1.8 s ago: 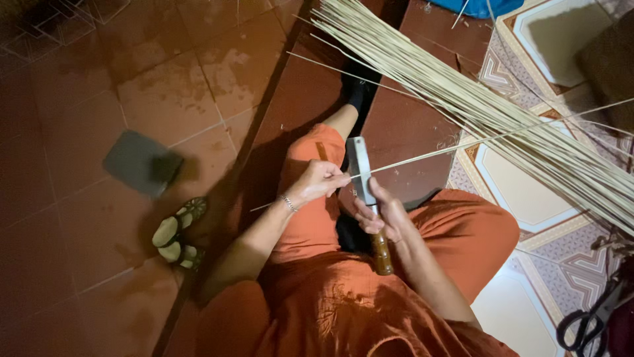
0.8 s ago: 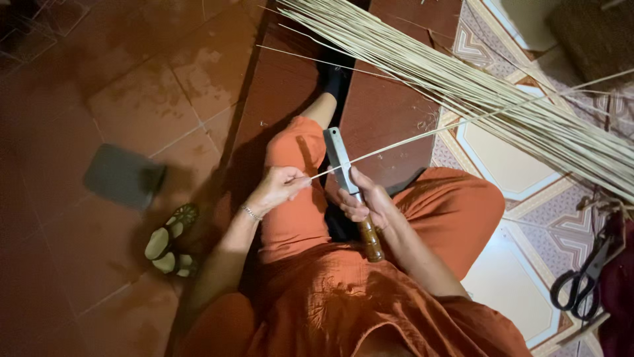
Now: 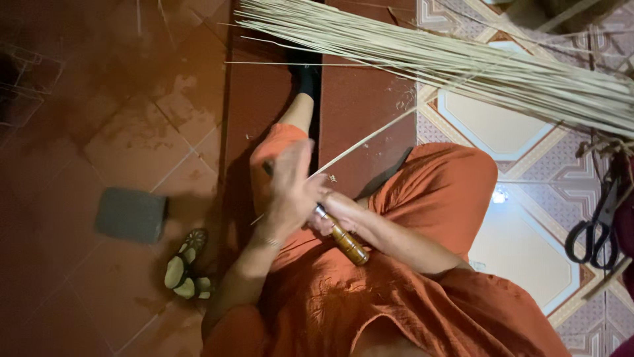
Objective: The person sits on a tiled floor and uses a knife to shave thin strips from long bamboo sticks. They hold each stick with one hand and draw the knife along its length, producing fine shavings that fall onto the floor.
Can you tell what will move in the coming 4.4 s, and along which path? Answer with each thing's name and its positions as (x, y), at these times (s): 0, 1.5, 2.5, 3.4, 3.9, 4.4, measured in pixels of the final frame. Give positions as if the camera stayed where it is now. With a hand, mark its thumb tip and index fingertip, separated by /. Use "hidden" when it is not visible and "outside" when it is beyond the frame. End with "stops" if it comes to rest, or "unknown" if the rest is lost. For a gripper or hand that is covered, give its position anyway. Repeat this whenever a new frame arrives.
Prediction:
knife with wooden handle: (322, 213) (303, 231) (338, 191) (288, 209) (336, 165) (336, 176)
long thin bamboo strip: (381, 131) (379, 80) (295, 140) (282, 171) (300, 168) (314, 172)
left hand: (321, 178)/(306, 147) (344, 111)/(350, 92) (251, 180)/(252, 177) (264, 203)/(265, 202) (246, 221)/(247, 219) (292, 199)/(293, 185)
right hand: (308, 188)/(307, 208) (287, 207)/(290, 224) (330, 185)/(316, 163) (274, 205)/(267, 194) (327, 156)/(320, 148) (326, 170)/(327, 166)

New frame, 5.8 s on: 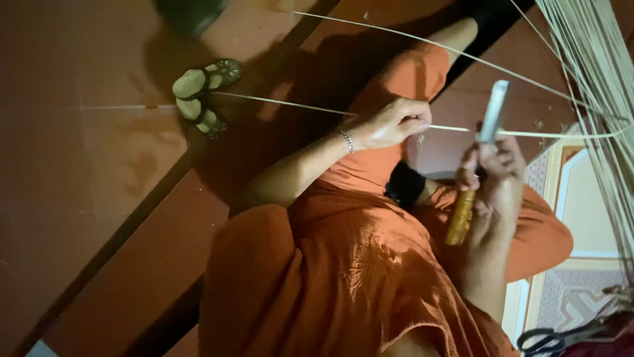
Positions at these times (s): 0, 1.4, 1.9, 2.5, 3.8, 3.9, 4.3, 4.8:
knife with wooden handle: (478, 162) (452, 149) (516, 159) (512, 163) (596, 197) (617, 205) (473, 168) (598, 192)
long thin bamboo strip: (396, 121) (418, 114) (438, 125) (471, 133) (432, 119) (432, 115) (441, 125) (447, 118)
left hand: (425, 125)/(420, 127) (386, 112)/(389, 110) (388, 117)/(396, 115) (463, 138)/(471, 137) (426, 119)/(426, 124) (426, 115)/(428, 119) (446, 127)/(441, 131) (404, 116)/(405, 120)
right hand: (486, 143)/(483, 129) (460, 126)/(457, 119) (532, 143)/(534, 133) (528, 148)/(530, 132) outside/(631, 172) outside (485, 145)/(483, 130) outside

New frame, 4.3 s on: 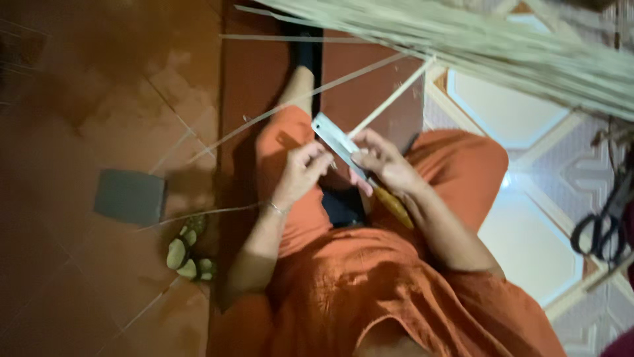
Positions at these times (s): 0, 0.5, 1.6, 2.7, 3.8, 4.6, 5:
knife with wooden handle: (362, 171) (446, 124) (394, 152) (404, 120) (388, 132) (409, 122) (427, 111)
long thin bamboo strip: (322, 159) (321, 152) (322, 151) (350, 121) (350, 130) (352, 131) (327, 143)
left hand: (331, 155)/(332, 159) (300, 169)/(305, 170) (306, 166)/(311, 160) (284, 166)/(286, 164) (326, 149)/(329, 147) (288, 174)/(290, 168) (267, 183)/(271, 179)
right hand: (352, 152)/(347, 143) (451, 101)/(451, 86) (386, 123)/(380, 110) (404, 100)/(405, 95) (386, 115)/(385, 113) (409, 104)/(406, 102) (427, 89)/(425, 95)

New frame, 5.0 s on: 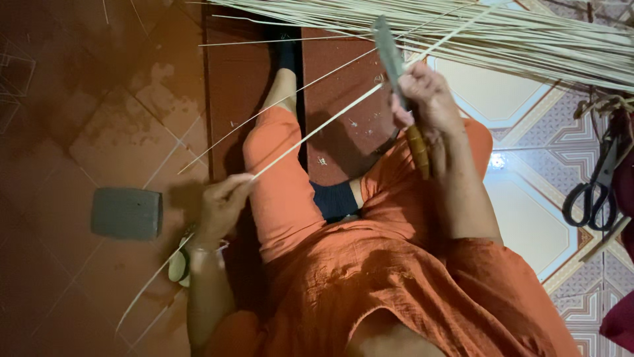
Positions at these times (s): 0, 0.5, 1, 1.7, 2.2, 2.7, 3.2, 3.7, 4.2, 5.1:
knife with wooden handle: (403, 97) (408, 94) (355, 133) (384, 128) (376, 141) (383, 141) (372, 147) (397, 132) (423, 113) (375, 146)
long thin bamboo strip: (307, 138) (321, 121) (322, 125) (283, 162) (287, 167) (267, 180) (261, 194) (252, 196) (234, 211) (241, 212)
left hand: (252, 184)/(255, 179) (277, 168)/(278, 156) (318, 126)/(316, 126) (307, 144)/(309, 140) (331, 134)/(331, 134) (326, 141)/(329, 138) (339, 138)/(339, 139) (333, 147)/(332, 147) (305, 137)/(306, 140) (339, 140)/(337, 141)
right hand: (401, 75)/(400, 81) (410, 73)/(406, 73) (348, 117)/(343, 112) (376, 101)/(375, 98) (368, 116)/(367, 114) (375, 118)/(371, 114) (365, 125)/(365, 130) (392, 109)/(390, 122) (421, 84)/(410, 80) (368, 127)/(364, 129)

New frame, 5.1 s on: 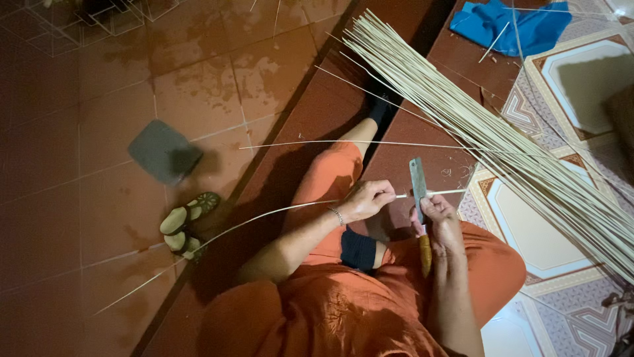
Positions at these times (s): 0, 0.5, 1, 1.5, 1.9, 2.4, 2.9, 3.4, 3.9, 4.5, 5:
knife with wooden handle: (421, 217) (476, 215) (418, 221) (399, 216) (442, 215) (430, 219) (418, 202) (417, 213) (407, 224) (431, 221) (432, 221)
long thin bamboo strip: (277, 210) (268, 212) (279, 220) (276, 173) (249, 59) (437, 154) (452, 154) (483, 190) (460, 200) (425, 198) (417, 198)
left hand: (393, 197)/(390, 196) (369, 188)/(367, 190) (381, 190)/(380, 188) (333, 177)/(343, 174) (305, 125)/(314, 118) (393, 184)/(399, 188) (393, 192)/(393, 190) (398, 195)/(397, 196) (391, 198)/(392, 197) (363, 192)/(367, 193) (346, 193)/(347, 191)
right hand: (424, 199)/(419, 199) (485, 193)/(475, 190) (421, 197)/(418, 198) (402, 192)/(395, 185) (446, 190)/(438, 173) (434, 197)/(429, 176) (419, 191)/(412, 178) (418, 203)/(417, 194) (410, 209)/(406, 204) (439, 203)/(434, 202) (438, 203)/(436, 205)

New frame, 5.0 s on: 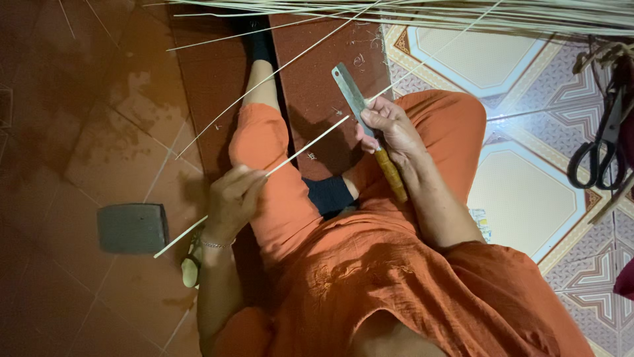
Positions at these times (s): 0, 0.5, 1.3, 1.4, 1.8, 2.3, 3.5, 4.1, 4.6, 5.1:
knife with wooden handle: (371, 132) (383, 122) (347, 150) (353, 145) (366, 135) (362, 137) (378, 128) (356, 148) (375, 138) (394, 124)
long thin bamboo strip: (337, 125) (324, 127) (322, 139) (319, 138) (310, 145) (316, 145) (306, 148) (327, 130) (330, 130) (298, 156)
left hand: (262, 176)/(263, 172) (243, 181)/(245, 176) (317, 140)/(317, 140) (311, 143)/(311, 144) (287, 160)/(288, 160) (316, 152)/(311, 142) (259, 179)/(260, 177) (324, 128)/(323, 130) (321, 137)/(319, 138) (279, 167)/(280, 169)
right hand: (365, 111)/(365, 112) (379, 99)/(378, 103) (339, 132)/(338, 134) (345, 126)/(342, 129) (359, 114)/(353, 114) (356, 117)/(351, 117) (373, 106)/(372, 99) (346, 124)/(344, 119) (366, 113)/(362, 109) (391, 96)/(384, 91)

